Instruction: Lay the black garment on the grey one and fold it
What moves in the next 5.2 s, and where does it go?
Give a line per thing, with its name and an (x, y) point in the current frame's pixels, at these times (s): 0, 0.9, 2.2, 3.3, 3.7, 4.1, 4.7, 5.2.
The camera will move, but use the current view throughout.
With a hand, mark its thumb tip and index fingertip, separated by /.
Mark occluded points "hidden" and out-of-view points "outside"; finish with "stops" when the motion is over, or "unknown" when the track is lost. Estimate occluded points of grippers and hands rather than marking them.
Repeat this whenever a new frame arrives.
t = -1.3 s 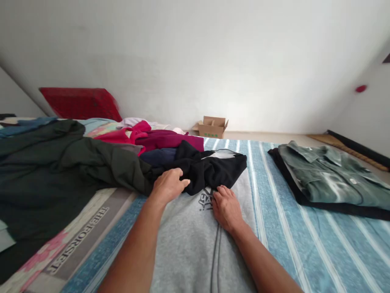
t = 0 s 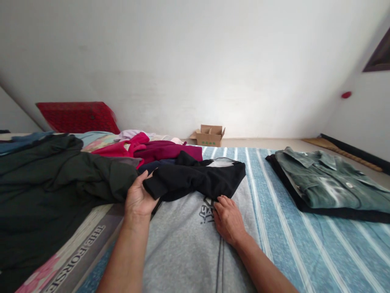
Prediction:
grey sweatshirt with black sleeves: hidden (194, 217) (211, 202) (214, 205) (216, 201) (215, 202) (213, 210) (212, 215)
right hand: (216, 210)/(212, 210) (217, 211)/(213, 207) (231, 173)/(223, 175) (226, 169)/(226, 170) (223, 160)/(224, 161) (228, 163)/(228, 165) (236, 193)/(235, 190) (240, 277)/(231, 262)

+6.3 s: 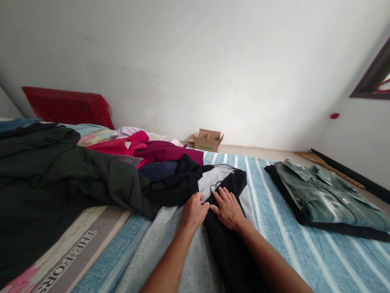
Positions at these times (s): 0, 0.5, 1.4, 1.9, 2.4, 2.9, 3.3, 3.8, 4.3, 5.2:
grey sweatshirt with black sleeves: (208, 221) (200, 222) (201, 215) (203, 206) (205, 204) (207, 211) stops
left hand: (206, 204)/(205, 197) (190, 191)/(188, 171) (127, 151)/(122, 146) (190, 161)/(191, 160) (185, 156)/(188, 156) (198, 181)/(202, 177) (211, 182)/(208, 175) (215, 177)/(211, 173) (214, 179)/(209, 172) (215, 179)/(202, 171)

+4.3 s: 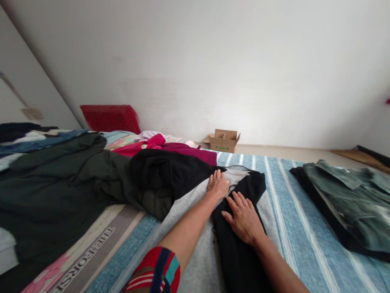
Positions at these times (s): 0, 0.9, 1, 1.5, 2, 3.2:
grey sweatshirt with black sleeves: (214, 220) (214, 220) (214, 220) (214, 220) (214, 220) (238, 245)
left hand: (228, 181)/(223, 173) (229, 180)/(215, 172) (229, 180)/(215, 171) (227, 184)/(217, 174) (223, 192)/(219, 185) (258, 210)/(262, 206)

